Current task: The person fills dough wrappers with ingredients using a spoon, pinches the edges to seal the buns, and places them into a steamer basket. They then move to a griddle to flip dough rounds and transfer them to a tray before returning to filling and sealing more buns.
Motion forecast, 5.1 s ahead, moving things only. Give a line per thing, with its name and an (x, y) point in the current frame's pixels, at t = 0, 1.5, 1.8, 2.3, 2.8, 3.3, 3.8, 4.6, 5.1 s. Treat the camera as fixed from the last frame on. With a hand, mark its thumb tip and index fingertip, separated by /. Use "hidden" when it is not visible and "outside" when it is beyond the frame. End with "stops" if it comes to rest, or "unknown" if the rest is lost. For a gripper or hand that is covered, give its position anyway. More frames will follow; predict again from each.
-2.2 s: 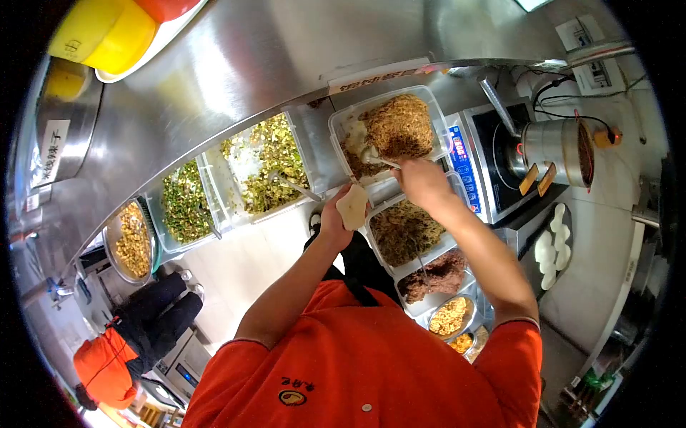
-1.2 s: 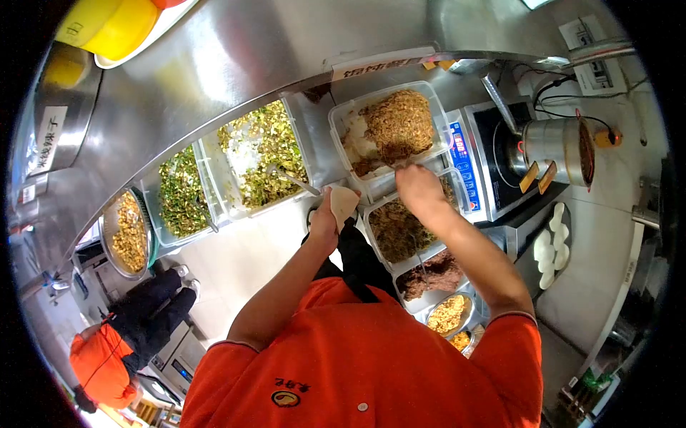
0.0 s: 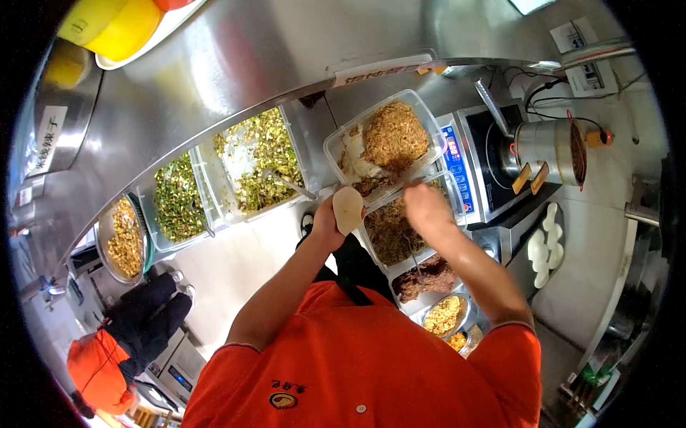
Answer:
round dough wrapper: (347, 209) (350, 212) (335, 215) (356, 189) (348, 209) (339, 212) (333, 208) (345, 210) (340, 205)
metal spoon: (399, 182) (378, 190) (393, 192) (389, 198) (361, 235) (354, 236) (356, 227) (380, 184) (397, 179)
left hand: (337, 189)/(352, 186) (341, 192)/(353, 185) (325, 199)/(341, 193) (342, 169)/(364, 160) (329, 183)/(356, 178) (319, 188)/(343, 179) (314, 185)/(335, 180) (331, 193)/(348, 187) (327, 189)/(347, 180)
right hand: (416, 199)/(415, 202) (401, 191)/(399, 193) (418, 204)/(409, 204) (417, 238)/(413, 223) (388, 249)/(374, 247) (387, 257)/(373, 258) (397, 249)/(381, 254) (407, 185)/(403, 188) (423, 198)/(415, 192)

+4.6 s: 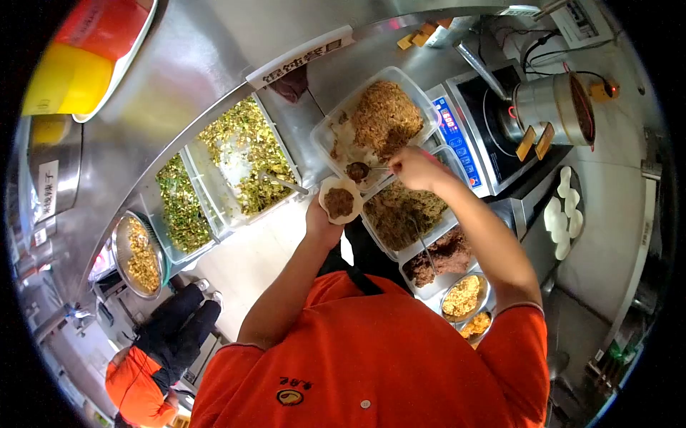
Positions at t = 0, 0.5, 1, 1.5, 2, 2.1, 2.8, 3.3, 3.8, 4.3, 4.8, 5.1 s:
round dough wrapper: (340, 200) (330, 197) (345, 179) (339, 195) (333, 192) (329, 192) (334, 192) (319, 189) (331, 187) (326, 196) (334, 192) (330, 198)
metal spoon: (370, 169) (386, 162) (373, 195) (358, 220) (357, 213) (363, 202) (352, 214) (383, 163) (347, 200) (347, 218) (360, 216) (355, 220)
left hand: (323, 185)/(339, 176) (314, 183)/(333, 170) (325, 160)/(345, 147) (320, 169)/(342, 163) (306, 172)/(328, 161) (302, 171)/(324, 160) (303, 170)/(328, 162) (293, 171)/(317, 155) (302, 175)/(325, 162) (302, 178)/(329, 161) (311, 184)/(329, 165) (305, 181)/(330, 166)
right hand: (398, 167)/(396, 170) (416, 178)/(408, 173) (399, 225)/(394, 208) (383, 233)/(371, 234) (392, 236)/(378, 235) (393, 236)/(380, 231) (386, 232)/(376, 228) (406, 191)/(397, 183) (386, 224)/(371, 228) (388, 238)/(374, 242) (401, 234)/(386, 240) (397, 240)/(381, 245)

